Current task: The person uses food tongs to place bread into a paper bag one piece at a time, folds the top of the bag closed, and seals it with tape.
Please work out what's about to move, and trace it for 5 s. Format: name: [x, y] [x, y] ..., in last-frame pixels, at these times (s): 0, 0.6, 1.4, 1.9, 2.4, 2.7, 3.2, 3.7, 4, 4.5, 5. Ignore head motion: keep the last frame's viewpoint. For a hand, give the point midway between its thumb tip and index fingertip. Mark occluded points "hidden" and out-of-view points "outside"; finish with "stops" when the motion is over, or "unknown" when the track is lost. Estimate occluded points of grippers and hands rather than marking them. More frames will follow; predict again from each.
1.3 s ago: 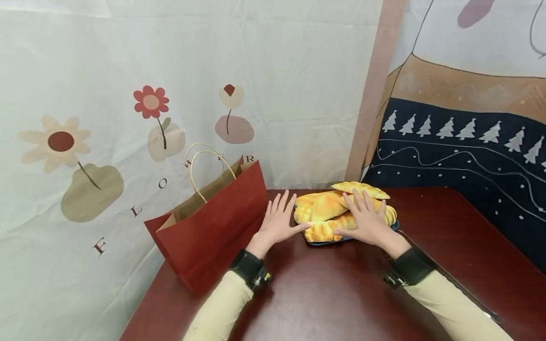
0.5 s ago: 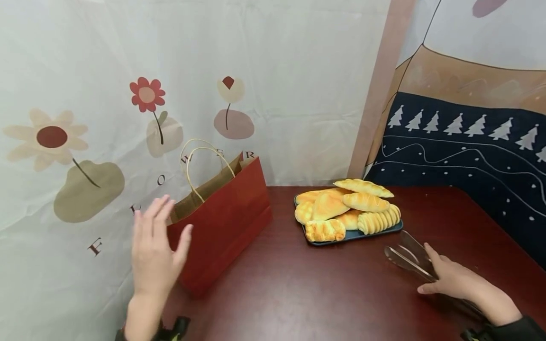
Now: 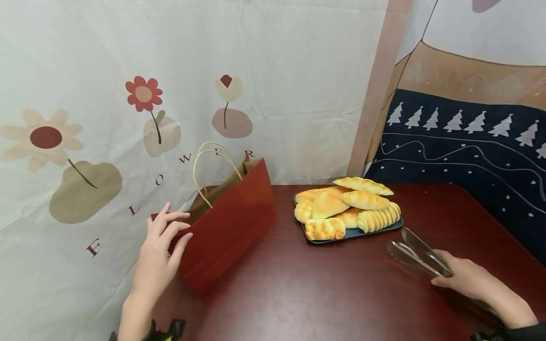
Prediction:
red paper bag: [224, 225] [242, 236] stops
metal food tongs: [435, 267] [437, 219] [398, 204] [396, 200] [392, 197] [388, 195] [384, 193] [368, 174] [339, 170] [305, 185] [321, 180]
croissant-shaped bread: [366, 200] [366, 200] [366, 200] [366, 200] [365, 198] [366, 196] [363, 193] [342, 163] [305, 159] [268, 181] hidden
left hand: [189, 235] [176, 217] [185, 220] stops
right hand: [436, 265] [445, 229] [405, 212] [409, 207] [402, 206] [394, 203] [394, 198] [377, 183] [349, 182] [313, 196] [330, 193]

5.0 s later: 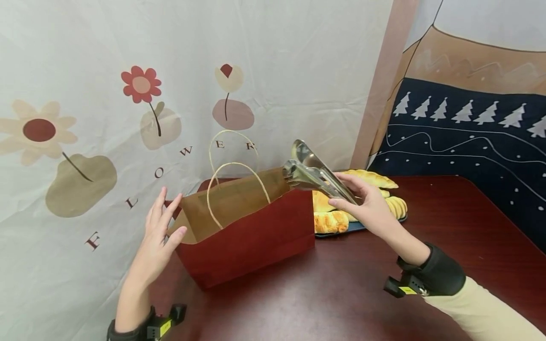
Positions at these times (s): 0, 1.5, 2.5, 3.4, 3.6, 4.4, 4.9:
metal food tongs: [326, 182] [377, 232] [386, 236] [389, 197] [374, 192] [324, 187] [328, 186]
rectangular golden-topped bread: [330, 222] [330, 222] [328, 217] [330, 153] [312, 150] [264, 165] [269, 163]
right hand: [333, 188] [379, 235] [388, 233] [391, 196] [379, 192] [334, 195] [336, 193]

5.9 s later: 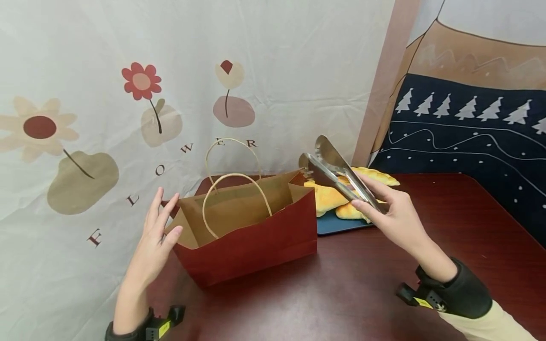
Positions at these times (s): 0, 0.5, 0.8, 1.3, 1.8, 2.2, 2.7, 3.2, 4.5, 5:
metal food tongs: [348, 182] [397, 187] [420, 198] [433, 210] [440, 227] [433, 227] [429, 228] [428, 227] [422, 200] [395, 175]
ridged spiral bread: [389, 209] [389, 209] [389, 209] [389, 209] [389, 209] [389, 209] [386, 210] [386, 209] [374, 178] [342, 156]
right hand: [358, 190] [408, 196] [426, 204] [441, 215] [445, 223] [438, 223] [430, 223] [431, 222] [426, 197] [399, 173]

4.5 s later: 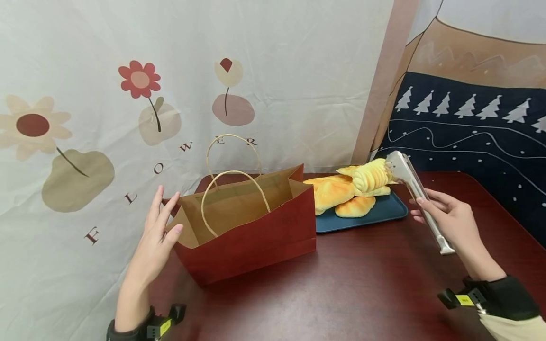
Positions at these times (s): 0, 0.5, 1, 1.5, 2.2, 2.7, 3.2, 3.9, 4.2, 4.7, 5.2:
metal food tongs: [421, 198] [394, 173] [355, 162] [322, 168] [327, 172] [359, 166] [371, 183] [370, 202] [367, 206] [366, 209] [367, 204]
ridged spiral bread: [373, 175] [342, 154] [297, 150] [272, 172] [280, 203] hidden hidden hidden hidden hidden hidden
right hand: [425, 195] [398, 171] [358, 162] [331, 177] [335, 182] [367, 177] [380, 190] [375, 206] [371, 210] [368, 212] [365, 207]

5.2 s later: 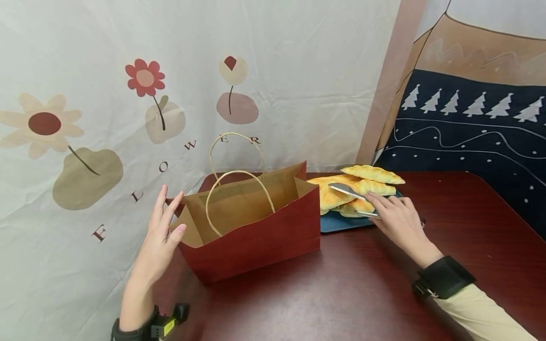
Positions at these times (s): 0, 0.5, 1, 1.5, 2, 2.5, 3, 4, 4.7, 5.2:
metal food tongs: [372, 205] [372, 205] [375, 201] [375, 192] [372, 179] [345, 177] [318, 192] [319, 199] [388, 178] [407, 178]
triangular bread: [335, 194] [334, 193] [337, 186] [336, 172] [333, 150] [306, 149] [276, 169] [264, 200] stops
right hand: [371, 208] [372, 207] [375, 204] [379, 198] [380, 189] [357, 190] [332, 203] [332, 210] [394, 179] [412, 184]

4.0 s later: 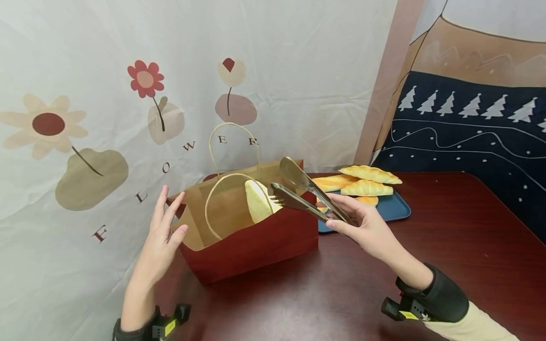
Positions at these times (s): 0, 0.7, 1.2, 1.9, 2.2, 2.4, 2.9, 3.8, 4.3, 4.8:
metal food tongs: [317, 199] [385, 179] [404, 178] [422, 197] [421, 195] [420, 194] [422, 195] [421, 193] [421, 193] [421, 188]
right hand: [330, 210] [391, 179] [409, 184] [426, 196] [427, 197] [427, 197] [427, 195] [427, 195] [427, 193] [427, 189]

